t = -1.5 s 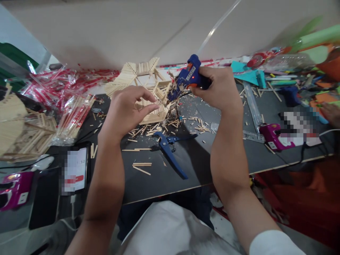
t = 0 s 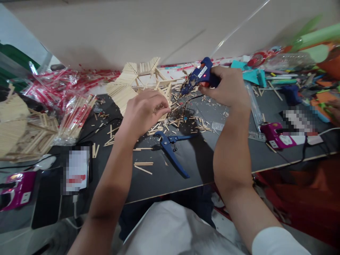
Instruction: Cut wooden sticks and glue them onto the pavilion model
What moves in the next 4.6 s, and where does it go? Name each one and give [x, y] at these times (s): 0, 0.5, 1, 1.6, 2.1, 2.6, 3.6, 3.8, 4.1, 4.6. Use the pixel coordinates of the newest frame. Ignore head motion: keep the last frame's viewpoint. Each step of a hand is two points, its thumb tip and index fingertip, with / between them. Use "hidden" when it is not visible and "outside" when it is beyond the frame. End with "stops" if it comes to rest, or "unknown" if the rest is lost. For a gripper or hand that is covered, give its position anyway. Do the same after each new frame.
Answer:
blue hot glue gun: [200, 74] [202, 73] [201, 77] [200, 82] [203, 92] [203, 95] [205, 110] stops
wooden stick pavilion model: [140, 86] [140, 86] [140, 86] [140, 86] [140, 86] [140, 86] [140, 86] [140, 86] [140, 95] [135, 94]
left hand: [169, 110]/[168, 109] [169, 110]/[169, 106] [168, 111]/[167, 108] [168, 113]/[167, 108] [166, 111]/[167, 108] [167, 111]/[166, 103] [144, 136]/[144, 134] [164, 129]/[158, 122] [171, 116]/[164, 113] [163, 112]/[158, 114]
right hand: [201, 89]/[210, 84] [201, 88]/[211, 83] [202, 90]/[210, 86] [201, 93]/[209, 90] [202, 103]/[210, 103] unknown

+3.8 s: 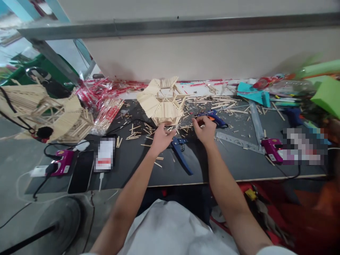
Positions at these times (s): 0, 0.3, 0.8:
left hand: [176, 131]/[172, 125] [183, 121]/[177, 118] [178, 117]/[173, 118]

